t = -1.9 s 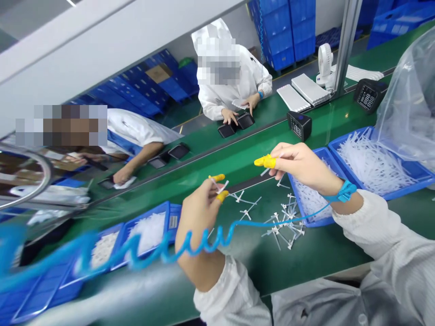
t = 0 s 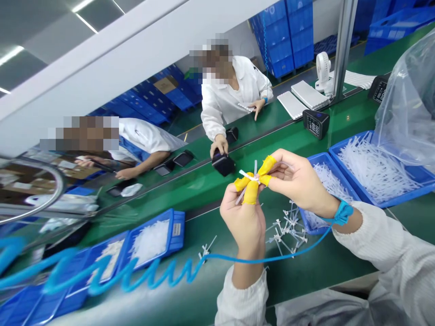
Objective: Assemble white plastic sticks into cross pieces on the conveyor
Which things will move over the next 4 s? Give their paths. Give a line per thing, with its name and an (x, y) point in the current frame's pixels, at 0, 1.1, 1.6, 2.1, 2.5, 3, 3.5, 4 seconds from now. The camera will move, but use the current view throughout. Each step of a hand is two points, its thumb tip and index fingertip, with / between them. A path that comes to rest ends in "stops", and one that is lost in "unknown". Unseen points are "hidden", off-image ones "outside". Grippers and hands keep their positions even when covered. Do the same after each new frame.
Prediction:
white plastic cross piece: (254, 178) (249, 203) hidden hidden hidden hidden hidden hidden
white plastic cross piece: hidden hidden (279, 189) (263, 179) (261, 183) (264, 182) (267, 185) (265, 189)
left hand: (257, 179)/(250, 183) (250, 203)/(251, 203) (276, 193)/(279, 187) (268, 185)/(261, 180) (267, 191)/(260, 181) (267, 190)/(259, 176) (272, 189)/(263, 177) (268, 197)/(258, 184)
right hand: (259, 183)/(264, 172) (279, 160)/(273, 158) (305, 142)/(299, 145) (358, 160)/(355, 160) (353, 169)/(352, 166) (344, 167)/(347, 166) (354, 168)/(348, 163) (364, 167)/(356, 161)

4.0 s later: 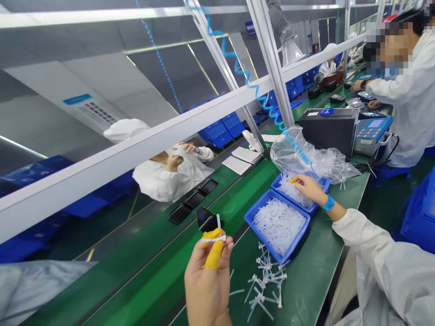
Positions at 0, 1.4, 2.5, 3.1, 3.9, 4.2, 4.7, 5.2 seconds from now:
white plastic cross piece: (220, 237) (227, 235) (238, 233) (201, 256) (207, 245) (214, 239) (214, 241) (218, 241)
small bunch of white plastic sticks: hidden (294, 187) (247, 212) (214, 241) (214, 214) (218, 212) (222, 215) (230, 221)
left hand: (222, 240)/(215, 239) (227, 236)/(222, 234) (239, 231)/(235, 231) (202, 252)/(191, 254) (200, 242)/(197, 242) (209, 235)/(205, 234) (212, 238)/(208, 239) (215, 242)/(210, 243)
right hand: (296, 185)/(291, 184) (292, 189)/(294, 190) (255, 218)/(258, 214) (206, 260)/(212, 257) (205, 228)/(211, 222) (205, 233)/(208, 224) (207, 238)/(213, 227) (216, 239)/(215, 235)

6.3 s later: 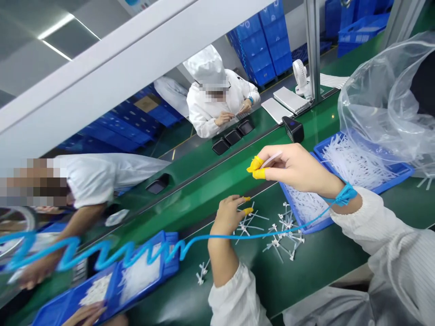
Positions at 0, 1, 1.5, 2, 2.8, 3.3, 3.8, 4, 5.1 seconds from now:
small bunch of white plastic sticks: (271, 160) (264, 174) (260, 174) (260, 172) (261, 168) (260, 169) (260, 170) (259, 172) (264, 174)
white plastic cross piece: hidden (252, 189) (247, 186) (245, 185) (242, 181) (241, 184) (242, 185) stops
left hand: (260, 199)/(255, 192) (255, 191)/(253, 185) (249, 188)/(242, 182) (247, 187)/(240, 182) (247, 184)/(239, 175) (242, 184)/(238, 179) (247, 185)/(239, 182) (244, 188)/(240, 188) (243, 191)/(236, 192)
right hand: (256, 174)/(251, 173) (257, 184)/(249, 187) (251, 185)/(244, 184) (247, 183)/(240, 179) (245, 181)/(241, 175) (242, 182)/(241, 173) (241, 186)/(240, 178) (242, 188)/(241, 177) (251, 186)/(245, 187)

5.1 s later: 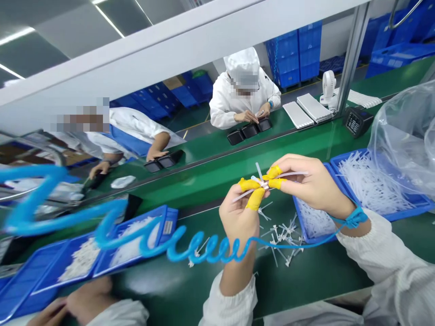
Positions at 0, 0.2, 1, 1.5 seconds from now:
small bunch of white plastic sticks: (289, 175) (287, 176) (279, 169) (287, 167)
white plastic cross piece: (263, 183) (262, 185) (249, 188) (265, 202)
left hand: (264, 186)/(256, 185) (265, 186)/(255, 187) (249, 190)/(242, 179) (256, 201)/(265, 191)
right hand: (274, 183)/(269, 183) (272, 186)/(267, 186) (276, 179)/(275, 178) (285, 174)/(287, 177)

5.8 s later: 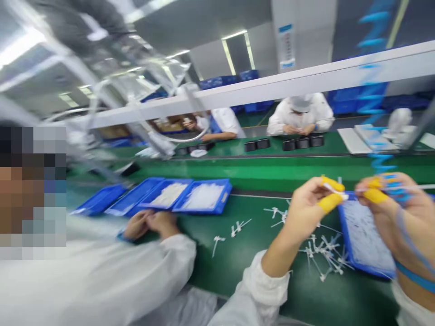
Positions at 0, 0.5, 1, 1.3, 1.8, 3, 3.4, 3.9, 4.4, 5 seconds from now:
small bunch of white plastic sticks: hidden (372, 186) (370, 186) (364, 186) (361, 192) (353, 190) (352, 192) (346, 191) (351, 188) hidden
white plastic cross piece: (342, 195) (339, 186) (339, 188) (336, 187) (332, 189) (326, 191) (325, 190) (323, 189) (331, 182) (308, 205)
left hand: (354, 200)/(338, 190) (340, 190)/(325, 187) (342, 190)/(326, 187) (339, 191)/(324, 188) (332, 193)/(324, 191) (325, 194)/(317, 192) (324, 196)/(319, 196) (321, 190)/(318, 185) (332, 188)/(328, 186) (306, 207)/(310, 206)

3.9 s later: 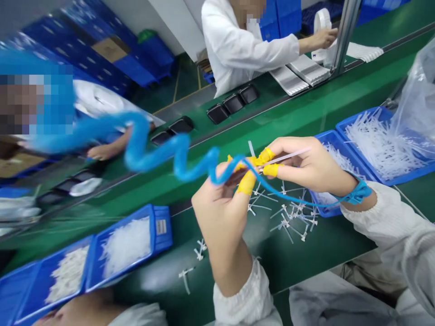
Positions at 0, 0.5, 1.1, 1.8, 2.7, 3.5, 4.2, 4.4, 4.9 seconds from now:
white plastic cross piece: (257, 168) (259, 158) (263, 180) (256, 192) hidden hidden hidden hidden hidden
white plastic cross piece: hidden hidden hidden (299, 198) (309, 191) (300, 162) (297, 154) (300, 153) (306, 155)
left hand: (257, 171)/(249, 165) (267, 163)/(261, 162) (262, 184)/(266, 179) (292, 202)/(300, 201) (302, 190)/(315, 189) (294, 155)/(298, 156) (305, 160)/(294, 149) (305, 158)/(295, 149) (311, 160)/(300, 152)
right hand: (262, 172)/(261, 168) (262, 167)/(269, 163) (354, 131)/(348, 131) (390, 152)/(384, 147) (393, 152)/(389, 146) (398, 151)/(389, 146) (405, 146)/(395, 141) (405, 147)/(398, 143) (406, 147)/(401, 143)

